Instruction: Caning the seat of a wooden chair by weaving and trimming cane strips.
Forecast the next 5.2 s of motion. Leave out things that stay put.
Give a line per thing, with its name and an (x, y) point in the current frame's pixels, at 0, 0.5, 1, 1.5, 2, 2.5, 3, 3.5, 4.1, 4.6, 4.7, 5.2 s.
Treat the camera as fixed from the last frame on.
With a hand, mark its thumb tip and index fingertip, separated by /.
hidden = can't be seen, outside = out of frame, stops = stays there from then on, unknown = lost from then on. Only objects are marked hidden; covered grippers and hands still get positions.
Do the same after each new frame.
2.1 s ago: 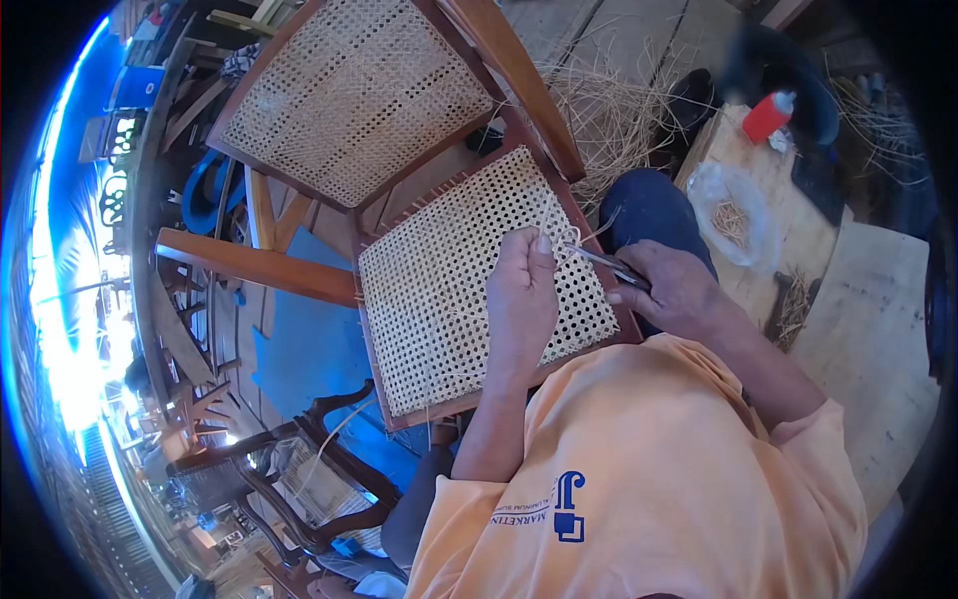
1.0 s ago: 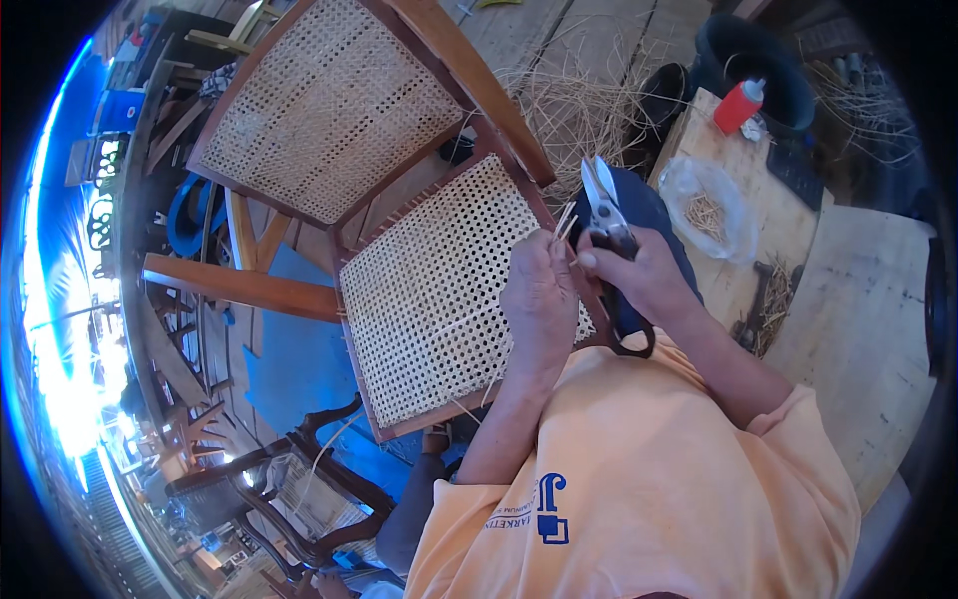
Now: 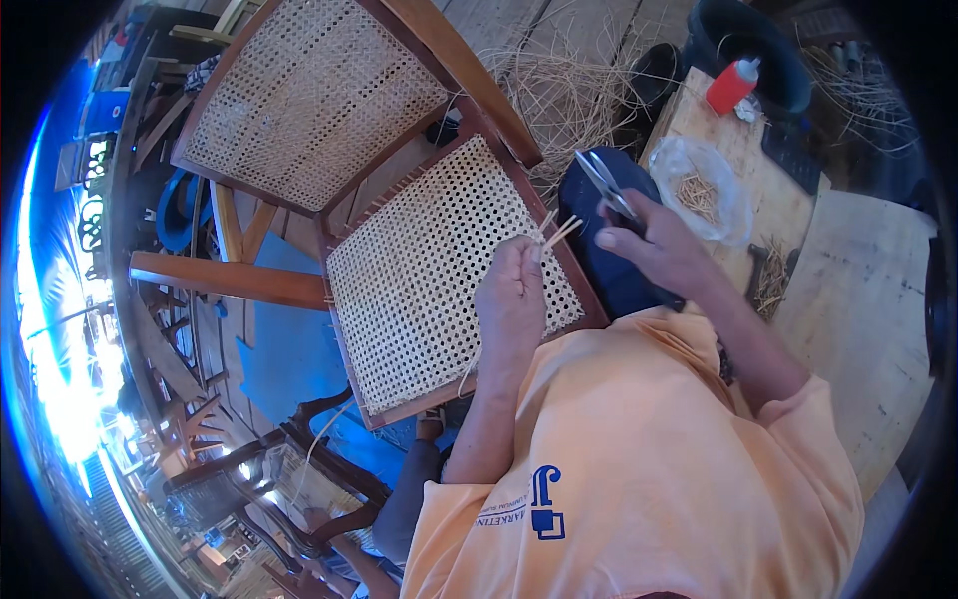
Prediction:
black-handled metal shears: (621, 207) (613, 245) (641, 306) (641, 306) (641, 306) (641, 306) (641, 306) (688, 313) (712, 248) (712, 238) (713, 240) (713, 223)
small bunch of cane strips: (545, 244) (542, 243) (581, 245) (604, 263) (612, 268) (607, 268) (601, 219) (659, 183) (674, 190) (678, 196) (677, 198) (683, 223)
left hand: (536, 249)/(533, 248) (533, 258)/(528, 250) (573, 253)/(571, 250) (598, 265)/(602, 262) (608, 276)/(617, 267) (599, 281)/(606, 275) (592, 219)/(589, 209) (656, 182)/(649, 180) (671, 187)/(666, 190) (676, 195)/(668, 196) (674, 197)/(667, 195) (677, 221)/(674, 221)
right hand: (603, 232)/(608, 222) (601, 265)/(621, 251) (640, 285)/(644, 260) (625, 241)/(617, 236) (626, 247)/(620, 228) (621, 250)/(612, 239) (657, 249)/(673, 229) (700, 348)/(679, 322) (697, 249)/(708, 263) (698, 239)/(706, 251) (699, 239)/(706, 250) (699, 232)/(695, 241)

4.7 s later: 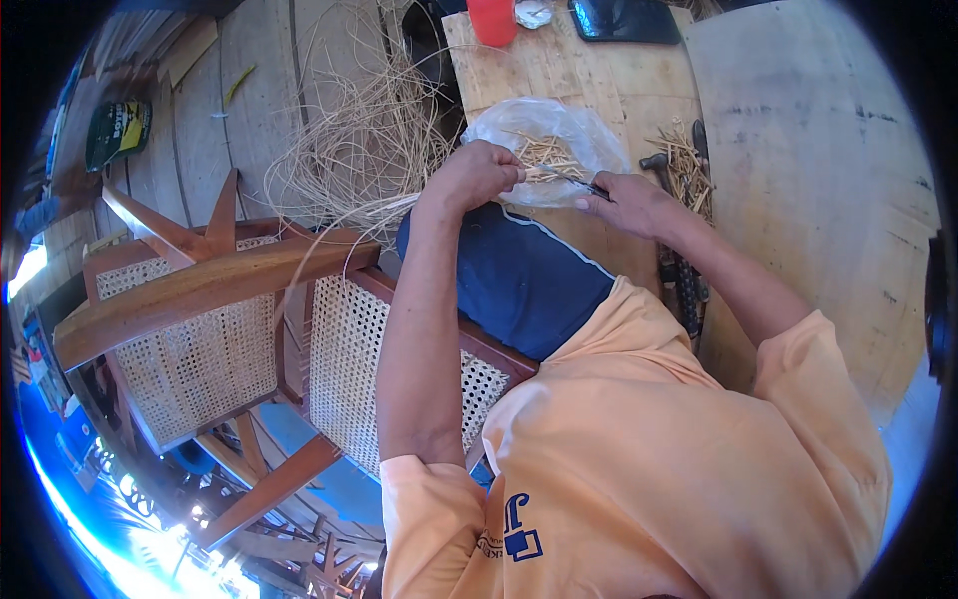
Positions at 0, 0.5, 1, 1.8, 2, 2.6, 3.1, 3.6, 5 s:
small bunch of cane strips: (527, 174) (547, 204) (523, 189) (516, 181) (514, 179) (515, 168) (523, 171) (529, 171) (553, 206)
left hand: (521, 178)/(515, 177) (538, 210)/(538, 205) (511, 192)/(507, 190) unknown
right hand: (576, 201)/(596, 193) (568, 204)/(573, 211) (570, 188)/(573, 189) (562, 210)/(587, 205) (564, 207)/(586, 203) (584, 197)/(602, 200) (561, 206)/(579, 199) (564, 208)/(584, 196) (562, 209)/(570, 219)

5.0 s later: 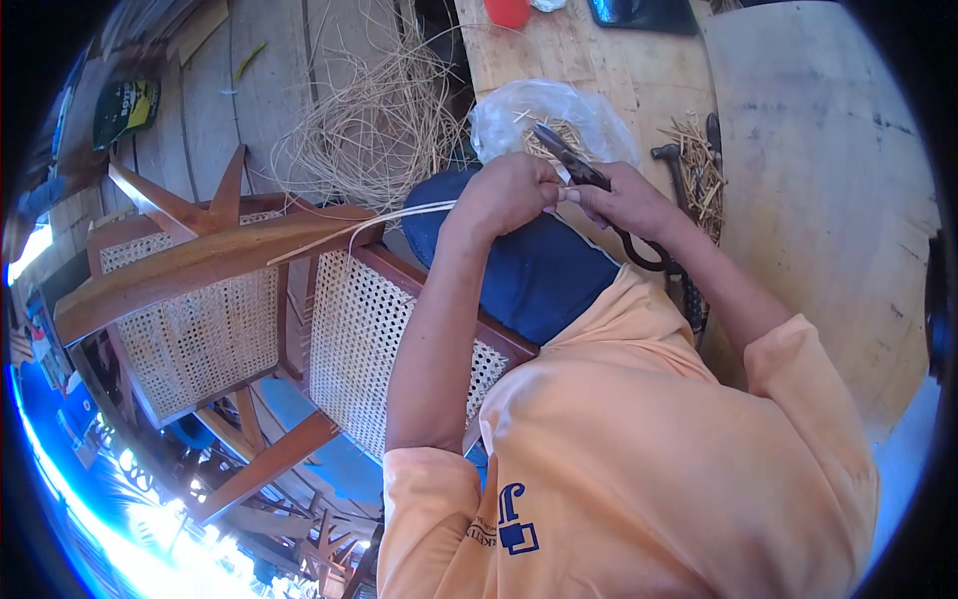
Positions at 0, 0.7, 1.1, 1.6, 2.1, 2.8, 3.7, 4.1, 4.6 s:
black-handled metal shears: (584, 174) (602, 180) (587, 193) (588, 190) (591, 178) (588, 169) (582, 190) (590, 181) (577, 183)
small bunch of cane strips: (561, 189) (514, 165) (522, 164) (529, 166) (538, 155) (530, 180) (518, 170) (530, 156) (550, 191)
left hand: (564, 193)/(552, 192) (506, 170)/(500, 173) (513, 168)/(506, 175) (523, 169)/(515, 179) (531, 159)/(525, 162) (516, 183)/(513, 179) (508, 173)/(503, 179) (522, 161)/(518, 163) (541, 199)/(537, 197)
right hand: (570, 192)/(578, 202) (596, 196)/(607, 195) (580, 208)/(595, 198) (573, 201)/(591, 194) (582, 191)/(601, 193) (574, 184)/(580, 191) (568, 201)/(587, 193) (578, 193)/(595, 192) (571, 201)/(574, 203)

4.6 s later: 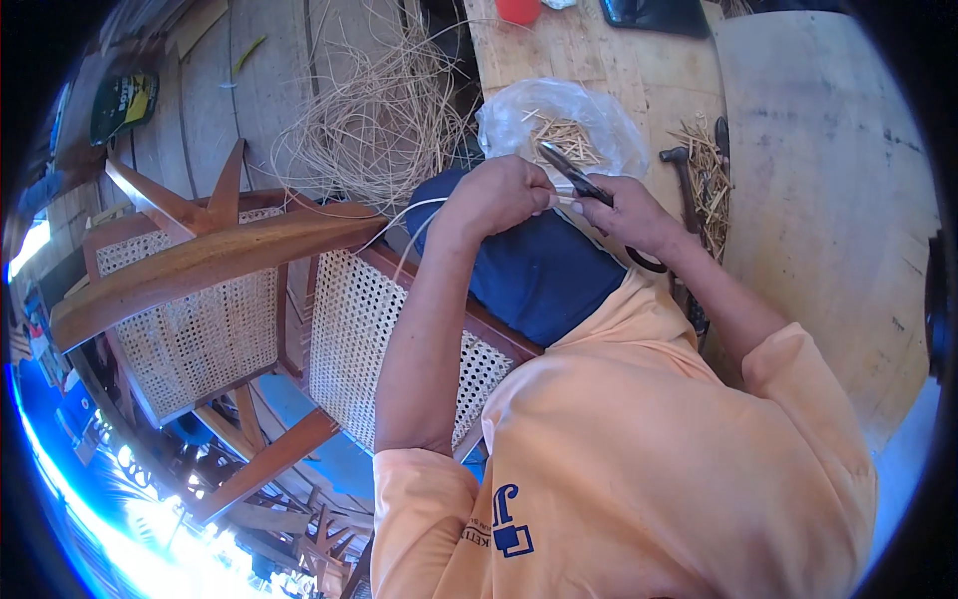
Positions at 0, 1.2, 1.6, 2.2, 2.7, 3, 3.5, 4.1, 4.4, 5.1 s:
black-handled metal shears: (584, 186) (590, 192) (588, 188) (607, 184) (599, 164) (597, 157) (609, 175) (595, 185) (600, 182) (618, 234)
small bunch of cane strips: (557, 193) (529, 162) (537, 164) (542, 161) (533, 186) (535, 176) (532, 158) (539, 161) (548, 155) (516, 216)
left hand: (548, 202)/(544, 199) (520, 164)/(518, 169) (529, 165)/(527, 168) (543, 167)/(537, 171) (526, 188)/(520, 184) (526, 179)/(522, 174) (525, 162)/(519, 164) (535, 165)/(532, 167) (541, 160)/(536, 163) (508, 219)/(507, 216)
right hand: (578, 204)/(581, 206) (581, 207)/(595, 193) (577, 203)/(594, 192) (596, 193)/(612, 199) (582, 180)/(589, 192) (581, 171)/(590, 181) (600, 191)/(611, 186) (583, 197)/(592, 182) (588, 194)/(602, 189) (622, 224)/(632, 199)

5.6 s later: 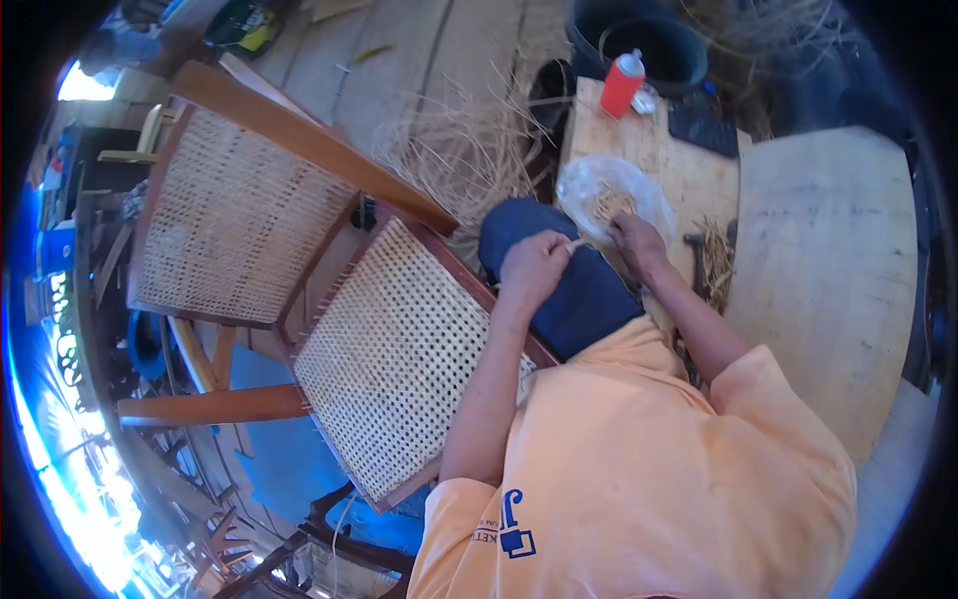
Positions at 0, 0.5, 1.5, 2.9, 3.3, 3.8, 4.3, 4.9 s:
black-handled metal shears: (643, 290) (642, 293) (642, 293) (642, 293) (642, 293) (644, 285) (658, 292) (636, 256)
small bunch of cane strips: (573, 244) (572, 233) (532, 211) (530, 254) (509, 282) (488, 274) (522, 215) (564, 209)
left hand: (569, 249)/(562, 246) (569, 234)/(565, 233) (528, 218)/(518, 206) (518, 267)/(510, 263) (501, 294)/(499, 288) (483, 283)/(485, 283) (513, 220)/(509, 223) (559, 209)/(558, 217)
right hand: (612, 231)/(616, 227) (625, 210)/(624, 200) (559, 194)/(562, 196) (565, 216)/(565, 226) (599, 173)/(591, 173) (654, 277)/(659, 271) (667, 316)/(664, 301) (622, 277)/(630, 266)

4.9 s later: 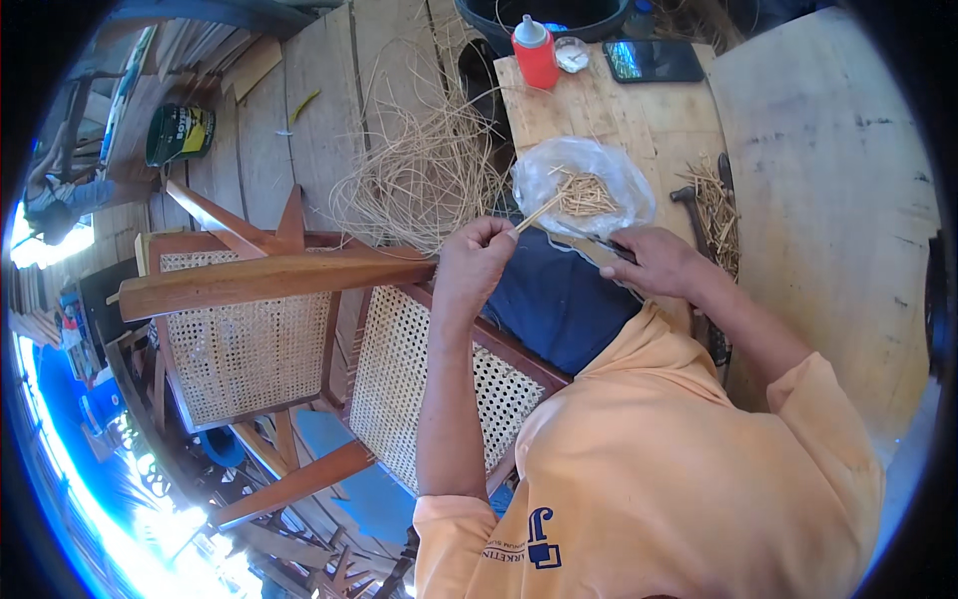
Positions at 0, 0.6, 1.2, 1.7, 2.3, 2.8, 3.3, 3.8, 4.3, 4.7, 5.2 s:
black-handled metal shears: (614, 249) (610, 237) (622, 232) (627, 222) (609, 206) (610, 203) (620, 247) (616, 232) (621, 231) (623, 228) (613, 230)
small bunch of cane strips: (518, 229) (532, 231) (547, 222) (560, 204) (585, 227) (559, 222) (544, 212) (549, 220) (555, 217) (556, 210) (558, 204)
left hand: (512, 232)/(515, 238) (524, 234)/(525, 238) (538, 225)/(534, 228) (555, 206)/(552, 204) (574, 232)/(569, 228) (548, 227)/(545, 220) (534, 217)/(533, 219) (541, 224)/(539, 226) (546, 219)/(541, 218) (550, 212)/(546, 213) (554, 206)/(551, 209)
right hand: (608, 272)/(617, 249) (597, 263)/(610, 233) (608, 257)/(620, 233) (613, 242)/(628, 231) (603, 223)/(609, 226) (605, 221)/(613, 224) (610, 263)/(628, 255) (599, 250)/(616, 236) (603, 246)/(626, 238) (612, 242)/(630, 237) (597, 244)/(619, 238)

